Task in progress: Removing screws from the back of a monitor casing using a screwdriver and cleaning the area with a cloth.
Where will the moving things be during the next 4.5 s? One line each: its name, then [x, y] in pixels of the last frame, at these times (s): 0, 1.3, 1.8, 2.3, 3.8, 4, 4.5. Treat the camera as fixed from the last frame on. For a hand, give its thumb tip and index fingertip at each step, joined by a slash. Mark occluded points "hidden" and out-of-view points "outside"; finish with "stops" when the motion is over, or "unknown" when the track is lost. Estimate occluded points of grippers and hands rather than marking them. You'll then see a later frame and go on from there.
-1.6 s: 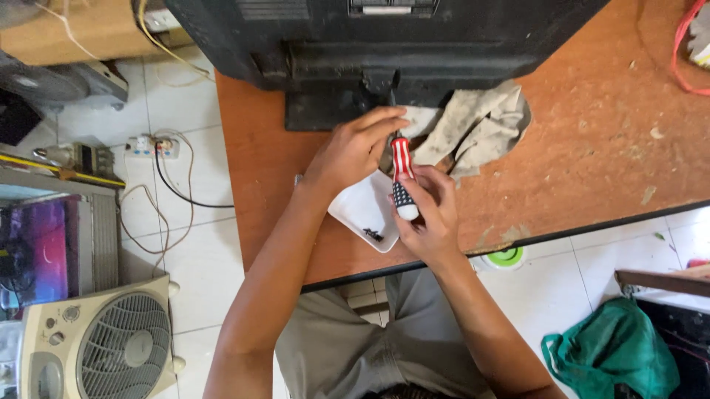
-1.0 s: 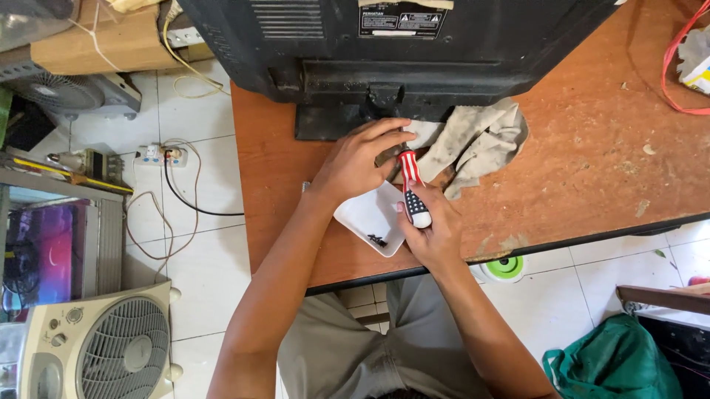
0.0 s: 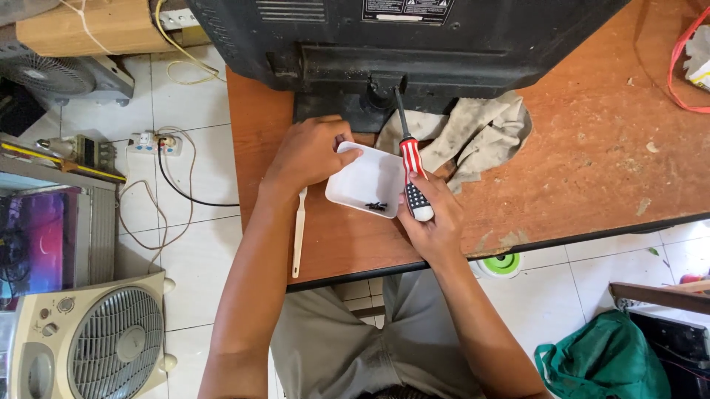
white plastic tray: [366, 181] [380, 171] stops
left hand: [356, 150]/[352, 150] [384, 92]/[397, 83] [388, 92]/[395, 80] [389, 92]/[396, 82] [393, 89]/[397, 83] stops
right hand: [404, 194]/[410, 177] [419, 187]/[442, 165] [418, 185]/[434, 168] [415, 186]/[432, 169] [416, 189]/[424, 181] stops

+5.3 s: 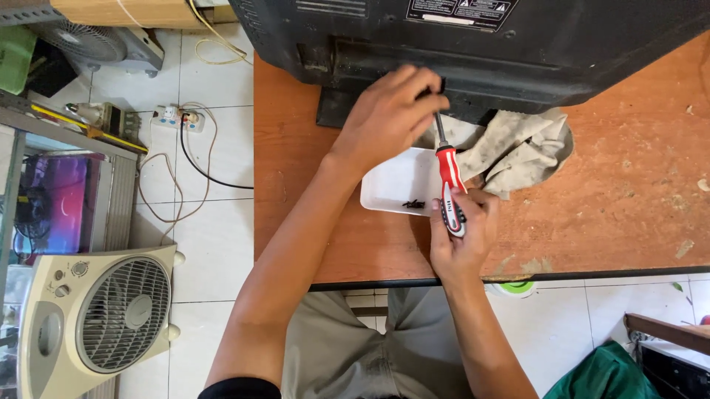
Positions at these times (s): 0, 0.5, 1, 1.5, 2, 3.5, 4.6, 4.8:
flag-patterned screwdriver: [447, 164] [447, 169] [448, 166] [447, 168] [469, 178] [408, 156] [411, 159] [404, 160]
black monitor: [449, 48] [449, 48] [449, 48] [449, 48] [449, 48] [449, 48] [436, 49] [418, 50]
left hand: [429, 111]/[438, 104] [436, 117]/[434, 128] [426, 99]/[428, 87] [424, 91]/[429, 92] [393, 159]/[390, 164] [400, 91]/[397, 73] [250, 44]/[249, 29] [237, 57]/[234, 52]
right hand: [438, 203]/[454, 193] [442, 197]/[473, 183] [440, 199]/[465, 185] [445, 204]/[458, 186] [471, 207]/[490, 200] [400, 188]/[418, 164] [411, 191]/[427, 164] [405, 193]/[422, 164]

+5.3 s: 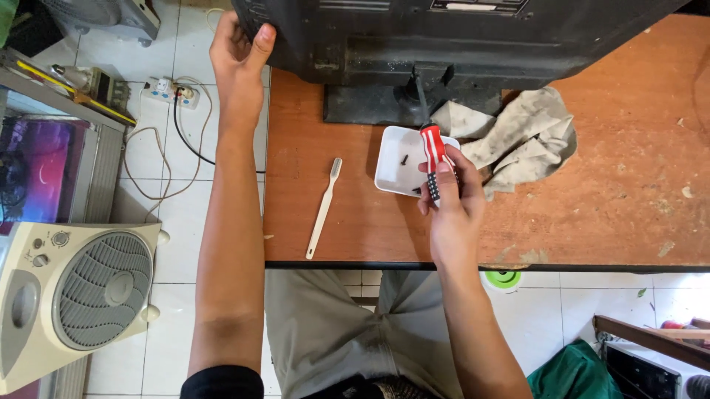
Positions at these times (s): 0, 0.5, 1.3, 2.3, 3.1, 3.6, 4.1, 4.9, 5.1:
flag-patterned screwdriver: [432, 142] [417, 142] [412, 134] [394, 149] [419, 146] [436, 142] [433, 144] stops
black monitor: [446, 39] [434, 42] [423, 42] [446, 11] stops
left hand: [267, 27]/[262, 26] [262, 26]/[262, 22] [258, 29]/[246, 3] [396, 288]/[375, 298] [387, 321]/[379, 319] [416, 210]/[405, 226] [436, 110]/[432, 107] [424, 110]/[433, 97] [412, 109]/[423, 93]
right hand: [441, 167]/[440, 148] [409, 174]/[429, 148] [405, 162]/[419, 146] [389, 177]/[407, 152] [416, 187]/[437, 157] [445, 173]/[436, 157] [437, 158]/[417, 161] [437, 169]/[410, 177] [424, 174]/[421, 176]

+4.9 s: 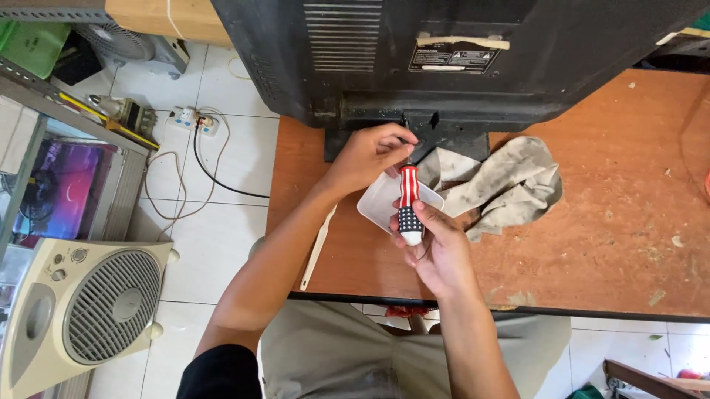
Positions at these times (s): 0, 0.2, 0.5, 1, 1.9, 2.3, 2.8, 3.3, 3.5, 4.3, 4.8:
white plastic tray: [394, 203] [394, 203] [394, 203] [394, 203] [392, 191] [389, 192] [381, 194] stops
left hand: [408, 149]/[417, 138] [397, 148]/[408, 135] [400, 143]/[410, 130] [396, 167]/[410, 130] [384, 164]/[389, 151] [384, 160]/[378, 154] [401, 147]/[410, 150] [385, 122]/[394, 123] [388, 128]/[398, 115] [399, 133]/[400, 115] [400, 130]/[399, 114]
right hand: [417, 203]/[395, 208] [406, 207]/[406, 208] [397, 209]/[415, 204] [424, 193]/[400, 193] [423, 192]/[403, 189] [411, 193]/[405, 195] [420, 197]/[413, 190] [396, 199]/[407, 202] [416, 203]/[396, 185] [413, 203]/[407, 197] [401, 201]/[411, 200]

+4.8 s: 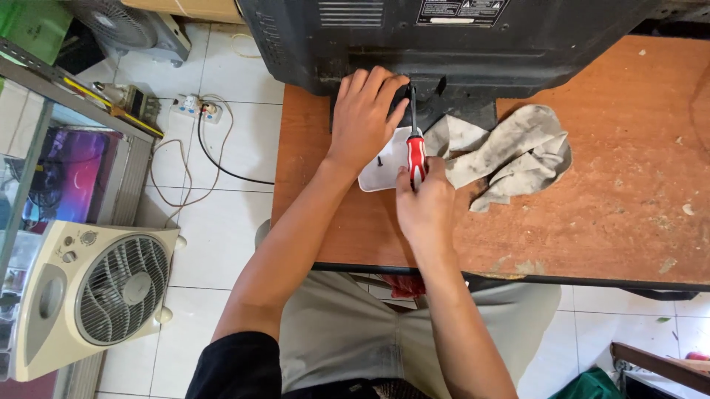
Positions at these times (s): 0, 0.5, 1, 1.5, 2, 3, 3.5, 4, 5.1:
right hand: [406, 169]/[416, 169] [403, 177]/[417, 157] [423, 172]/[404, 158] [415, 171]/[418, 157] [409, 175]/[427, 163] [413, 170]/[419, 162] [426, 168]/[404, 161] [417, 178]/[419, 160] [420, 182]/[439, 153]

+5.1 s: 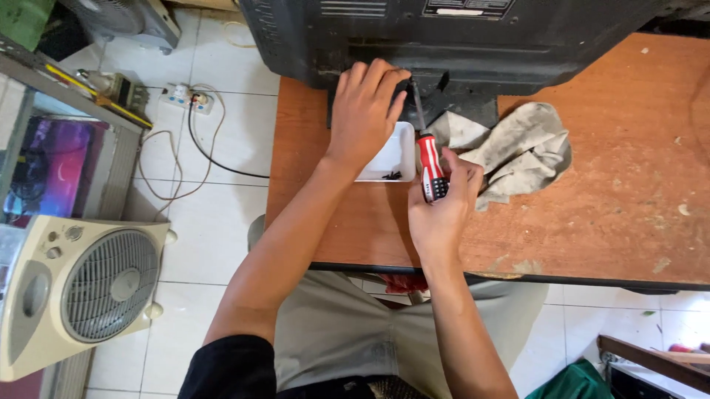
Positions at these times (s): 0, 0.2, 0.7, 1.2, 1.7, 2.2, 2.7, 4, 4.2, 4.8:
left hand: [405, 89]/[406, 73] [403, 89]/[403, 72] [404, 88]/[405, 73] [403, 88]/[404, 74] [402, 88]/[404, 74] [400, 86]/[403, 79] [403, 89]/[407, 83] [399, 89]/[406, 81] [403, 92]/[406, 87] [413, 148]/[421, 138]
right hand: [422, 180]/[441, 150] [416, 174]/[431, 154] [419, 177]/[437, 153] [423, 178]/[440, 149] [423, 180]/[440, 152] [426, 187]/[445, 160] [419, 179]/[439, 156] [418, 174]/[432, 155] [418, 172]/[420, 159] [432, 181]/[425, 165]

